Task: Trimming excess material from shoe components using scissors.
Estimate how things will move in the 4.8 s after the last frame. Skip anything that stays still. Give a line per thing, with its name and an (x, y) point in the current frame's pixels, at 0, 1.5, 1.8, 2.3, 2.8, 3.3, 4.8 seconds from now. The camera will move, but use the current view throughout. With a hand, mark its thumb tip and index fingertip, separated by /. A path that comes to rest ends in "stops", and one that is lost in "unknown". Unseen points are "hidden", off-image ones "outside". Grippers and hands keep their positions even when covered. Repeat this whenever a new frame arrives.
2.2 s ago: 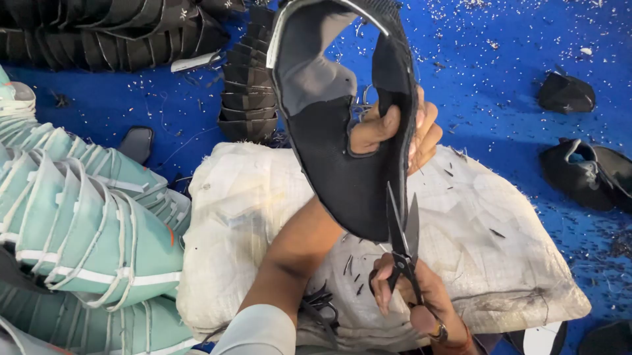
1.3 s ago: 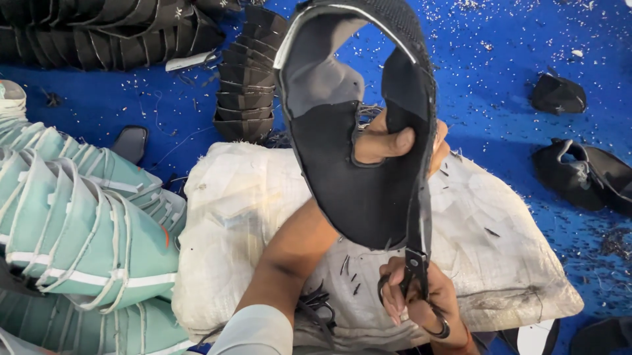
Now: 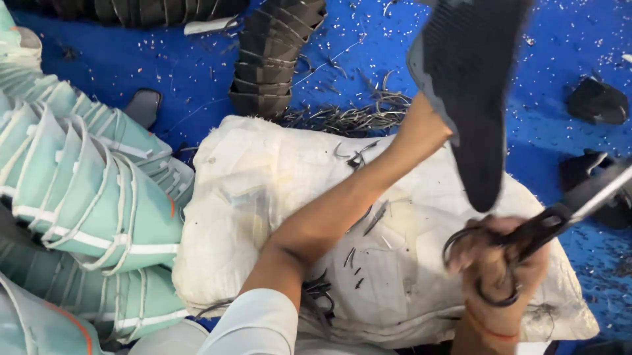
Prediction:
black-handled scissors: (548, 222) (508, 255) (497, 227) (500, 246) (495, 247) (518, 267) (471, 228)
black shoe upper with grey lining: (469, 89) hidden hidden (308, 107) (314, 111) (327, 108) (354, 126)
right hand: (482, 244)/(492, 230) (469, 247)/(483, 239) (460, 246)/(474, 243) (460, 248)/(488, 238) (450, 250)/(481, 236) (457, 270)/(488, 257) (439, 255)/(452, 229)

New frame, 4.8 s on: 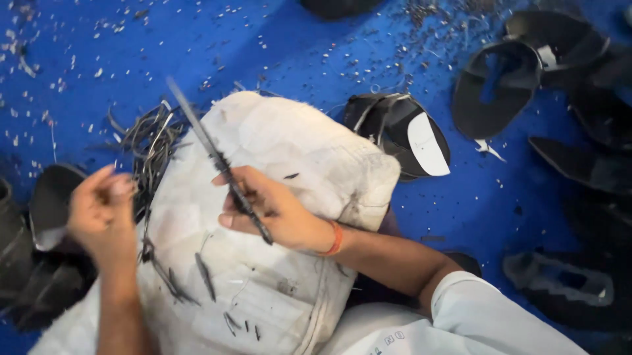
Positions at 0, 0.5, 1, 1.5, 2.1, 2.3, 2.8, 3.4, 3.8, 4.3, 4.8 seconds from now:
black-handled scissors: (223, 168) (193, 192) (169, 188) (153, 180) (145, 174) (171, 171) (97, 214) (164, 197) (236, 147) (231, 169) (250, 111)
black shoe upper with blue-grey lining: (597, 222) (597, 222) (597, 222) (597, 222) (569, 244) (569, 240) (245, 209) (251, 273) (251, 273) (254, 263) (256, 203)
left hand: (123, 183)/(114, 173) (197, 211)/(227, 170) (203, 188)/(207, 170) (178, 176)/(186, 161) (169, 169)/(175, 164) (160, 163)/(163, 156) (122, 194)/(114, 170) (167, 184)/(163, 168) (209, 164)/(186, 131) (217, 200)/(198, 162) (226, 164)/(191, 117)
right hand: (225, 226)/(215, 188) (222, 248)/(208, 197) outside unknown

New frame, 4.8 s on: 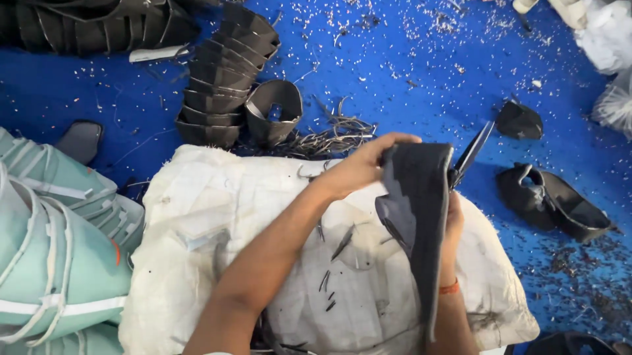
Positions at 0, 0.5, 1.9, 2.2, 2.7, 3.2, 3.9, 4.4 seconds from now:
black-handled scissors: (454, 176) (455, 176) (357, 269) (359, 254) (363, 257) (376, 256) (366, 265) (369, 258)
black shoe upper with blue-grey lining: (417, 217) (366, 203) (306, 164) (316, 168) (325, 174) (330, 180) (298, 189) (300, 185)
left hand: (404, 183)/(421, 147) (389, 134)/(385, 119) (353, 143)/(397, 92) (367, 141)/(412, 106) (355, 155)/(424, 130) (388, 150)/(420, 147) (346, 138)/(361, 134) (359, 145)/(371, 146)
right hand: (428, 195)/(428, 180) (409, 206)/(426, 188) (392, 314)/(334, 287) (385, 308)/(341, 271) (385, 308)/(340, 267) (391, 305)/(353, 269) (381, 315)/(349, 281) (371, 308)/(353, 279)

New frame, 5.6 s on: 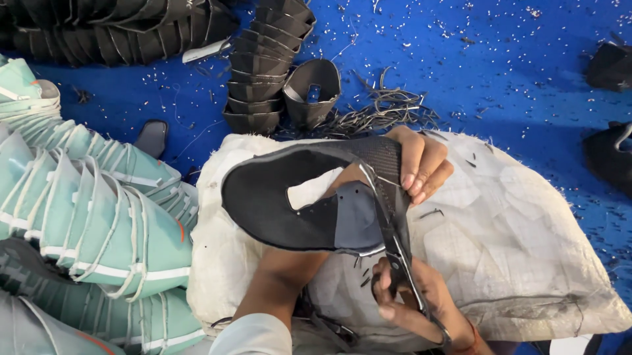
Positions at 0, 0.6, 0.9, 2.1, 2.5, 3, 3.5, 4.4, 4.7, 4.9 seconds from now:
black-handled scissors: (397, 258) (399, 273) (389, 272) (402, 263) (409, 257) (408, 260) (417, 262) (420, 278) (412, 272) (405, 274)
black shoe upper with blue-grey lining: (314, 195) (310, 187) (306, 184) (303, 184) (300, 179) (304, 191) (308, 188) (307, 149) (290, 159) (298, 176)
left hand: (382, 181)/(401, 184) (392, 167)/(405, 176) (389, 165)/(401, 180) (384, 149)/(413, 175) (386, 146)/(414, 174) (397, 162)/(420, 180) (409, 169)/(429, 184) (396, 140)/(431, 165) (401, 166)/(424, 155) (385, 161)/(416, 163)
right hand: (391, 312)/(382, 279) (414, 331)/(379, 300) (424, 331)/(363, 291) (416, 332)/(375, 286) (394, 310)/(392, 288) (445, 311)/(379, 280) (425, 314)/(390, 286) (460, 314)/(394, 305) (472, 326)/(386, 296) (468, 333)/(377, 296)

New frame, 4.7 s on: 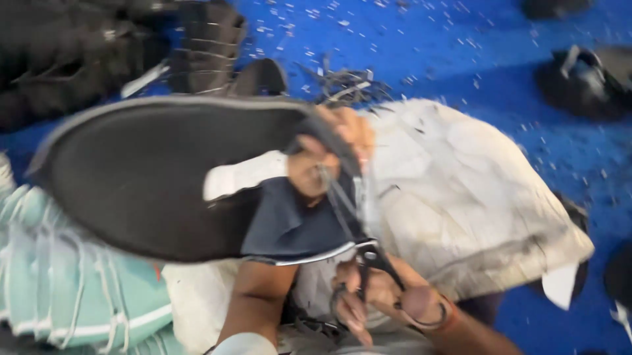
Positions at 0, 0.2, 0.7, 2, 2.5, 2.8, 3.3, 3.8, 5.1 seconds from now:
black-handled scissors: (368, 253) (360, 259) (382, 255) (366, 261) (348, 264) (378, 265) (416, 255) (417, 260) (482, 150)
black shoe upper with blue-grey lining: (202, 179) (209, 197) (216, 174) (210, 197) (284, 197) (227, 216) (246, 171) (257, 144) (347, 156)
left hand: (320, 155)/(344, 137) (302, 154)/(335, 148) (316, 144)/(350, 153) (303, 183)/(336, 174) (317, 176)/(332, 173) (337, 190)/(354, 184) (350, 176)/(387, 176) (362, 156)/(379, 126) (315, 134)/(308, 105)
right hand: (430, 292)/(351, 284) (425, 302)/(341, 286) (462, 288)/(361, 290) (442, 304)/(356, 290) (353, 321)/(363, 309) (408, 285)/(367, 301) (404, 303)/(407, 285) (487, 304)/(401, 300) (469, 207)/(441, 148)

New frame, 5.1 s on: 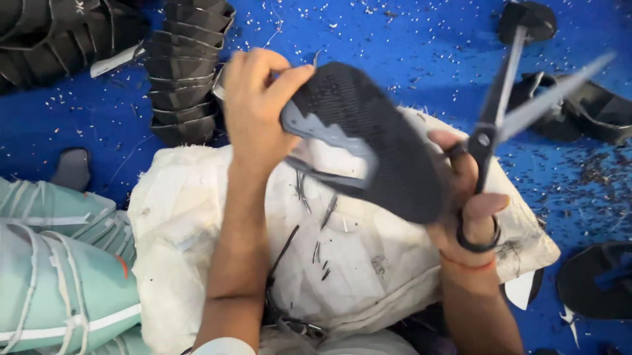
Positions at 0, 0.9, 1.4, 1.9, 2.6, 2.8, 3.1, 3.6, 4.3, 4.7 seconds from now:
black-handled scissors: (483, 141) (428, 140) (377, 179) (381, 177) (384, 176) (379, 179) (402, 172) (403, 171) (474, 159) (451, 152)
black shoe upper with blue-grey lining: (351, 138) (384, 111) (318, 79) (317, 74) (324, 75) (329, 78) (364, 83) (362, 87) (393, 127) (388, 151)
left hand: (320, 113)/(318, 82) (408, 132)/(402, 99) (361, 100)/(330, 75) (359, 97)/(347, 84) (363, 99)/(351, 89) (367, 105)/(355, 91) (391, 126)/(390, 113) (389, 123)/(385, 104) (415, 164)/(428, 132) (408, 163)/(400, 120)
right hand: (468, 194)/(441, 139) (396, 178)/(401, 146) (378, 233)/(350, 183) (362, 213)/(356, 193) (355, 211)/(363, 196) (355, 217)/(354, 187) (365, 200)/(363, 180) (364, 198)/(367, 174) (393, 186)/(421, 146) (400, 197)/(394, 170)

